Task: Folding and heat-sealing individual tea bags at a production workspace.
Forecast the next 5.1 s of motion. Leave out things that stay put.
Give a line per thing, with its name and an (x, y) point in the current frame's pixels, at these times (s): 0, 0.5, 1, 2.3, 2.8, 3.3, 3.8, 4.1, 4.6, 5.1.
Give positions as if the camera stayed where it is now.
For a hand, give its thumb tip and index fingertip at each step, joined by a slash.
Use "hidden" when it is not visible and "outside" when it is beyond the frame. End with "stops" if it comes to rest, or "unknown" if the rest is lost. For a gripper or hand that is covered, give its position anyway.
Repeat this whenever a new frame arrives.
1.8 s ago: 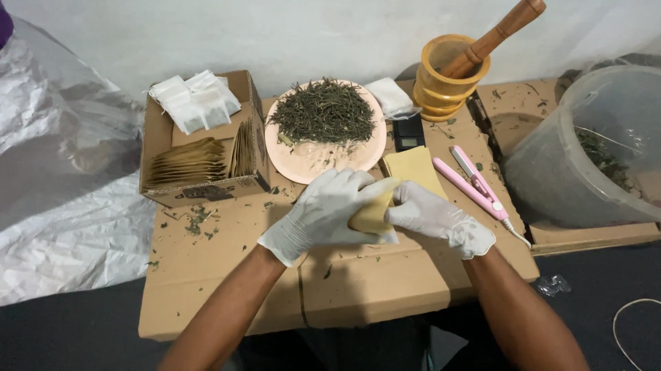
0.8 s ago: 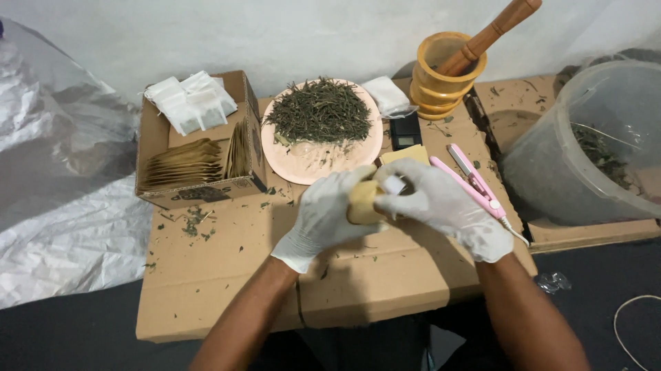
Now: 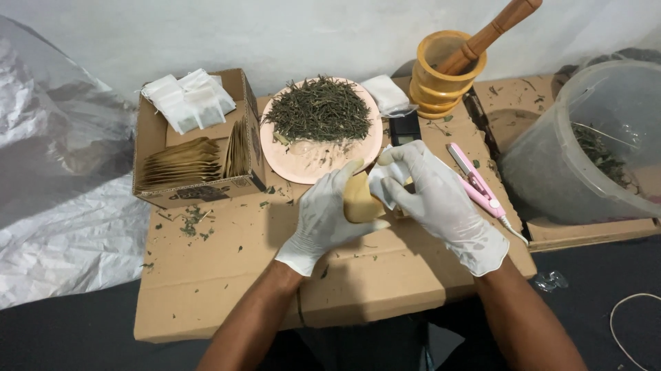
brown kraft paper pouch: (360, 200) (358, 197) (352, 192) (348, 191) (351, 191) (346, 180) (342, 188) (345, 202) (352, 206) (350, 193)
white filled tea bag: (385, 184) (376, 178) (369, 172) (359, 183) hidden hidden hidden hidden hidden hidden
left hand: (385, 227)/(361, 158) (381, 225)/(353, 156) (375, 211)/(342, 154) (360, 194)/(348, 159) (365, 199)/(347, 160) (327, 172)/(316, 190) (342, 198)/(340, 185) (357, 208)/(365, 189) (368, 211)/(374, 197) (345, 196)/(373, 191)
right hand: (385, 180)/(384, 158) (372, 180)/(372, 156) (371, 176)/(380, 137) (352, 193)/(341, 186) (357, 196)/(347, 194) (380, 189)/(368, 186) (357, 208)/(337, 200) (363, 229)/(343, 219) (347, 221)/(325, 208) (378, 205)/(391, 203)

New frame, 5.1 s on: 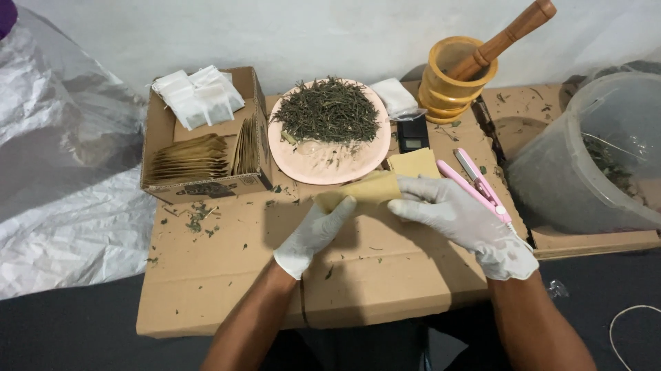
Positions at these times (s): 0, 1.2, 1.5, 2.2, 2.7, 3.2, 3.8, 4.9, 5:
brown kraft paper pouch: (360, 193) (366, 208) (363, 212) (362, 217) (362, 220) (362, 214) (352, 182) (366, 200) (365, 202)
pink heat-sealing iron: (479, 191) (479, 191) (479, 191) (479, 191) (479, 191) (479, 191) (473, 181) (413, 199) (403, 195)
left hand: (357, 195)/(384, 192) (372, 205)/(367, 200) (368, 203)/(363, 197) (367, 194)/(363, 196) (362, 191)/(359, 194) (355, 187)/(355, 194) (341, 182)/(344, 178) (354, 198)/(351, 210) (354, 198)/(349, 211)
right hand: (389, 205)/(402, 204) (370, 219)/(381, 221) (363, 225)/(386, 231) (358, 207)/(356, 207) (362, 200)/(369, 215) (371, 191)/(380, 207) (458, 184)/(485, 169) (405, 217)/(409, 181) (396, 211)/(400, 178)

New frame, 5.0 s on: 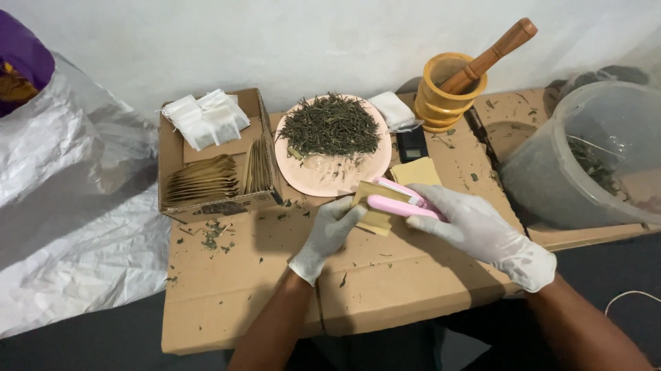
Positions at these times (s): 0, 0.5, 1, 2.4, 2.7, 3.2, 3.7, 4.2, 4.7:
brown kraft paper pouch: (374, 210) (375, 212) (375, 214) (378, 228) (375, 228) (378, 213) stops
pink heat-sealing iron: (412, 204) (401, 194) (401, 194) (387, 210) (385, 211) stops
left hand: (363, 207)/(359, 220) (366, 205)/(366, 212) (368, 206)/(371, 206) (377, 220)/(380, 209) (370, 211)/(372, 212) (361, 221)/(371, 206) (363, 222)/(371, 210) (358, 210)/(361, 206) (357, 208)/(357, 207)
right hand: (407, 219)/(407, 187) (396, 208)/(395, 183) (397, 207)/(392, 185) (386, 224)/(380, 204) (385, 224)/(378, 204) (383, 226)/(373, 202) (382, 224)/(372, 199) (385, 223)/(375, 196) (389, 221)/(380, 196)

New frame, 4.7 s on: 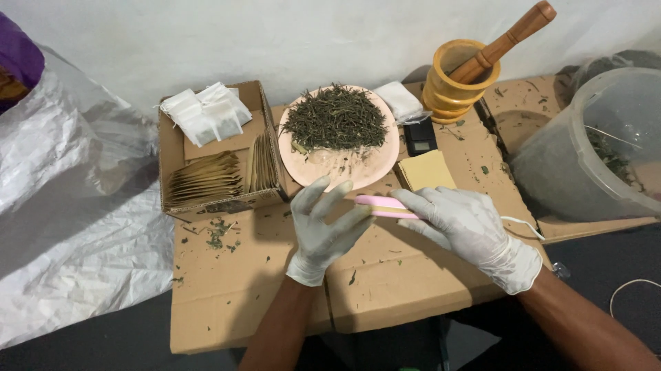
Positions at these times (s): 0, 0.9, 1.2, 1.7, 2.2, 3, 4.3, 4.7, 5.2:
brown kraft paper pouch: (388, 209) (391, 209) (387, 212) (391, 215) (377, 220) stops
left hand: (371, 209)/(371, 209) (385, 219)/(380, 208) (408, 231)/(411, 216) (395, 223)/(398, 212) (377, 221)/(371, 219) (384, 224)/(380, 218) (391, 226)/(388, 220) (387, 222)/(383, 219) (381, 221)/(377, 221)

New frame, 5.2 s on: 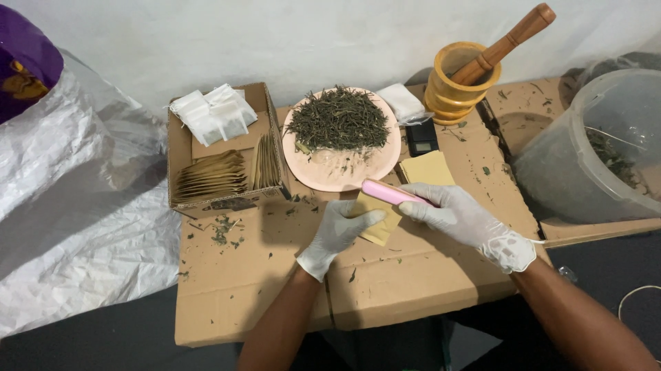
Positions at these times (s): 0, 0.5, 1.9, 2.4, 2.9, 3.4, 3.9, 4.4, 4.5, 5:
left hand: (379, 219)/(375, 219) (379, 219)/(374, 221) (378, 211)/(367, 226) (379, 210)/(368, 226) (382, 210)/(371, 226) (386, 208)/(372, 226) (388, 207)/(377, 226) (382, 210)/(375, 225) stops

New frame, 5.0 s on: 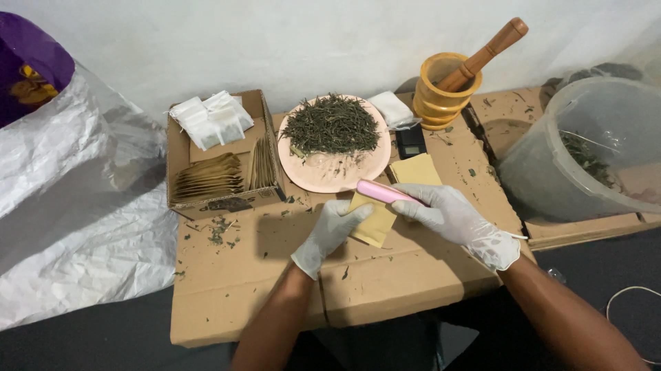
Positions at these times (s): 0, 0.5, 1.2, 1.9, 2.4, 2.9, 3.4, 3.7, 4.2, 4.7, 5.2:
brown kraft paper pouch: (373, 218) (356, 208) (205, 148) (242, 138) hidden hidden hidden hidden hidden hidden hidden
pink heat-sealing iron: (396, 197) (418, 194) (480, 175) (473, 179) stops
left hand: (374, 212)/(368, 226) (358, 205)/(359, 216) (200, 152)/(196, 178) (239, 148)/(236, 137) (242, 155)/(233, 131) (242, 130)/(246, 138) (253, 142)/(253, 128) (246, 145)/(244, 146) (255, 136)/(248, 144) (256, 135)/(245, 151) (302, 191)/(310, 182)
right hand: (386, 207)/(384, 189) (414, 205)/(410, 179) (469, 184)/(485, 173) (460, 188)/(479, 167) (461, 188)/(478, 167) (461, 188)/(477, 167) (460, 188)/(476, 167) (460, 188)/(476, 166) (461, 189)/(477, 167) (461, 189)/(477, 171) (456, 186)/(480, 184)

